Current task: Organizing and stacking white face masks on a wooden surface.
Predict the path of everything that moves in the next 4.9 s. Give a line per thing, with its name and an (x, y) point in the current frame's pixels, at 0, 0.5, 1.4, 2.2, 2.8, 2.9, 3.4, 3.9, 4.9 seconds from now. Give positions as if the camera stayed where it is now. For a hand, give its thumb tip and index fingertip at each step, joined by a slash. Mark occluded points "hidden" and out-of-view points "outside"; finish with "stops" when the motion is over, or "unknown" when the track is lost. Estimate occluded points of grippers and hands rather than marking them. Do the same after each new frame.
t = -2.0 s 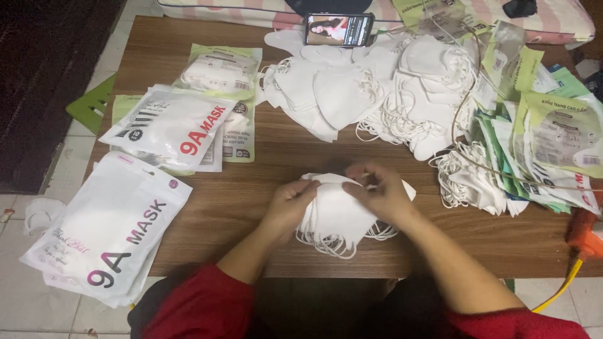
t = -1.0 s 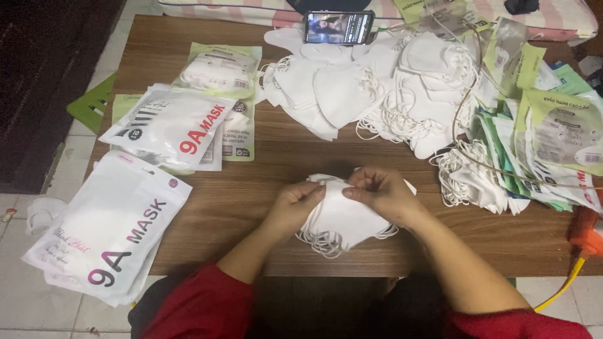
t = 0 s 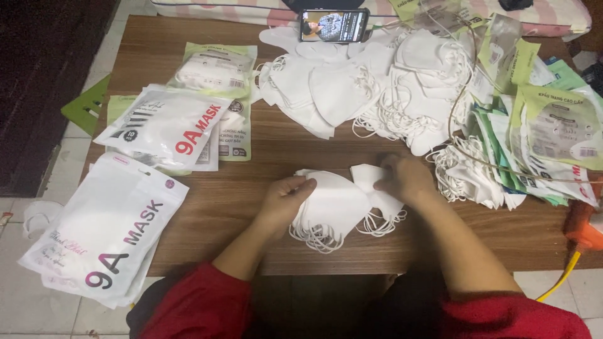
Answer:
stack of white face masks: (330, 205) (326, 202) (322, 203) (330, 200) (325, 193) (325, 194) (323, 194) (321, 195) (317, 193)
white folded face mask: (375, 186) (378, 185) (353, 203) hidden hidden hidden hidden hidden hidden
white folded face mask: hidden hidden hidden hidden (376, 188) (376, 188) (376, 188) (377, 187) (396, 173)
left hand: (312, 184)/(313, 185) (310, 183)/(311, 183) (314, 183)/(321, 180) (313, 181)/(313, 160) (308, 187)/(315, 175) (309, 187)/(317, 176) (308, 189)/(316, 177) (311, 189)/(316, 178) (309, 181)/(310, 176)
right hand: (379, 186)/(385, 169) (385, 176)/(386, 166) (351, 186)/(353, 180) (342, 195)/(341, 170) (382, 183)/(379, 169) (382, 184)/(379, 171) (381, 184)/(385, 166) (387, 178)/(387, 167) (414, 144)/(416, 140)

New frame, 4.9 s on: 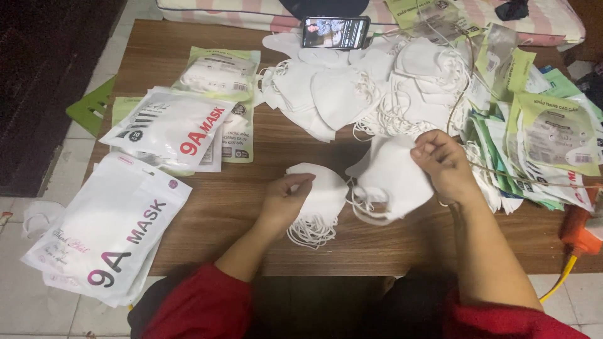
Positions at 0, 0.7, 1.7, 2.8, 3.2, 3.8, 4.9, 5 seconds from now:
stack of white face masks: (318, 196) (316, 201) (319, 206) (318, 195) (309, 196) (322, 200) (294, 170) (296, 171)
small pile of white face masks: hidden hidden hidden hidden hidden hidden (350, 194) (368, 186)
white folded face mask: (396, 177) (344, 195) (351, 210) hidden hidden hidden hidden hidden
white folded face mask: hidden (371, 160) (371, 160) (380, 168) (360, 187) (341, 202) hidden hidden
left hand: (311, 184)/(312, 179) (317, 185)/(326, 192) (324, 190)/(329, 196) (298, 171)/(304, 175) (306, 174)/(310, 178) (311, 180)/(316, 184) (266, 156)/(271, 157) (268, 157)/(272, 157)
right hand: (414, 149)/(416, 145) (363, 178)/(361, 174) (356, 189)/(355, 185) (387, 168)/(393, 155) (374, 178)/(375, 159) (347, 189)/(346, 175) (344, 204)/(350, 200) (361, 202)/(380, 198)

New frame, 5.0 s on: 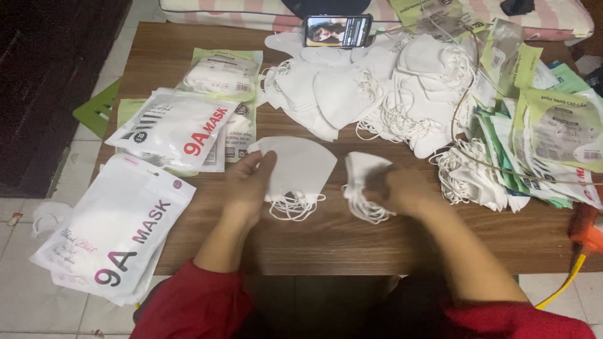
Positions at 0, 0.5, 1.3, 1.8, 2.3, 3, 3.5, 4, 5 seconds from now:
stack of white face masks: (298, 169) (312, 185) (312, 187) (311, 189) (322, 201) (314, 190) (319, 192) (312, 190) (327, 203)
small pile of white face masks: (367, 183) (381, 187) stops
white folded face mask: hidden hidden hidden (361, 201) (343, 205) hidden hidden hidden hidden
white folded face mask: hidden hidden hidden hidden hidden hidden hidden (381, 182) (342, 206)
left hand: (270, 156)/(274, 155) (288, 167)/(293, 168) (291, 170)/(294, 171) (309, 174)/(305, 176) (318, 182)/(320, 185) (301, 175)/(299, 174) (302, 174)/(305, 175) (299, 172)/(299, 172) (321, 188)/(319, 187)
right hand: (364, 199)/(383, 196) (383, 179)/(383, 152) (385, 173)/(383, 151) (364, 185)/(365, 173) (342, 186)/(344, 183) (382, 172)/(380, 154) (377, 178)/(394, 174) (385, 179)/(386, 174) (334, 198)/(341, 196)

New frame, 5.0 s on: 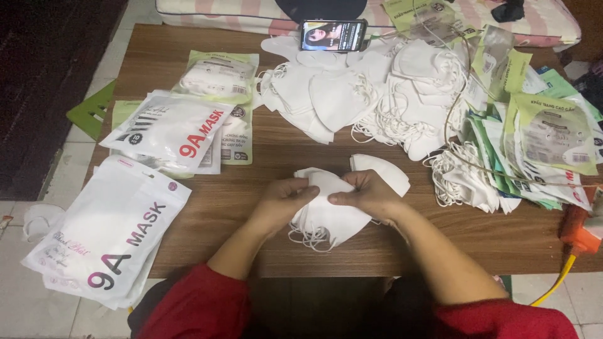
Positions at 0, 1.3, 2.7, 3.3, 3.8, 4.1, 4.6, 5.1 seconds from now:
stack of white face masks: (322, 204) (315, 195) (325, 201) (321, 198) (321, 199) (317, 196) (316, 202) (324, 205)
white folded face mask: hidden hidden hidden hidden hidden (376, 179) (346, 204) (340, 206)
left hand: (317, 189)/(315, 188) (303, 176)/(299, 177) (309, 182)/(309, 184) (304, 180)/(304, 180) (303, 179)/(303, 180) (302, 177)/(300, 178) (312, 183)/(313, 185) (315, 188)/(316, 187)
right hand: (330, 199)/(336, 197) (394, 160)/(398, 153) (348, 176)/(347, 171) (372, 181)/(377, 154) (378, 178)/(373, 163) (384, 173)/(385, 159) (347, 189)/(350, 182) (340, 192)/(343, 186)

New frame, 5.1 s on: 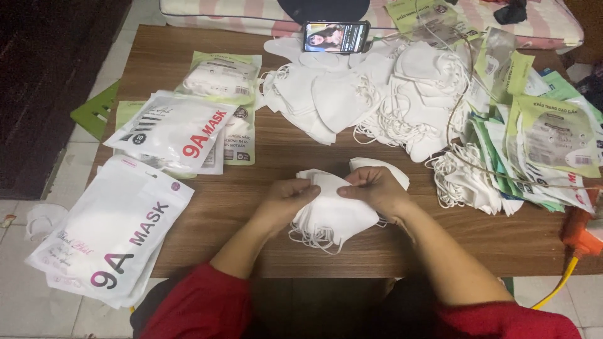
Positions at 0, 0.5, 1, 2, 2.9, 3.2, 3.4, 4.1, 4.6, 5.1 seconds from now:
white folded face mask: hidden hidden hidden (386, 185) (339, 205) (338, 206) hidden hidden hidden hidden
white folded face mask: hidden hidden hidden hidden hidden hidden hidden (375, 183) (354, 199) (338, 205)
left hand: (316, 189)/(317, 188) (321, 189)/(317, 191) (307, 177)/(306, 180) (306, 178)/(304, 180) (315, 186)/(314, 185) (316, 186)/(314, 184) (310, 181)/(309, 182) (310, 181)/(308, 183) (312, 180)/(309, 180) (315, 184)/(314, 183)
right hand: (341, 194)/(344, 187) (340, 193)/(343, 189) (374, 185)/(381, 164) (395, 171)/(397, 164) (341, 189)/(343, 187) (342, 189)/(343, 185) (375, 173)/(377, 163) (384, 176)/(386, 166) (357, 184)/(360, 174) (344, 186)/(348, 182)

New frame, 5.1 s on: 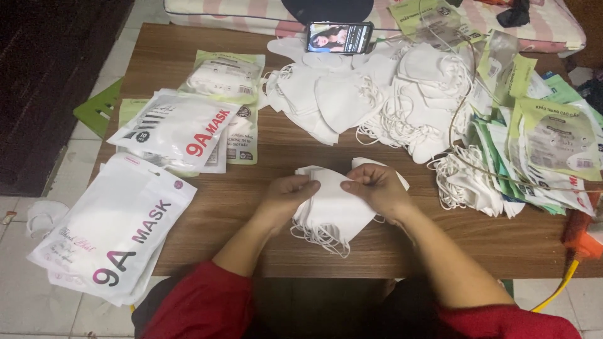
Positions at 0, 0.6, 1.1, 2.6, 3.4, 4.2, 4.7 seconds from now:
stack of white face masks: (325, 205) (329, 202) (330, 203) (330, 200) (332, 197) (323, 193) (317, 195)
white folded face mask: hidden (373, 183) (375, 183) (342, 197) hidden hidden hidden
white folded face mask: hidden hidden hidden (385, 170) (385, 170) (378, 181) (381, 175)
left hand: (317, 185)/(316, 183) (314, 182)/(313, 182) (315, 181)/(313, 183) (319, 181)/(319, 180) (327, 196)/(320, 157) (313, 192)/(314, 175) (312, 185)/(311, 176)
right hand: (345, 187)/(349, 182) (377, 172)/(379, 165) (381, 183)/(385, 171) (345, 187)/(349, 184) (342, 195)/(345, 184) (382, 186)/(390, 166) (388, 175)/(391, 169)

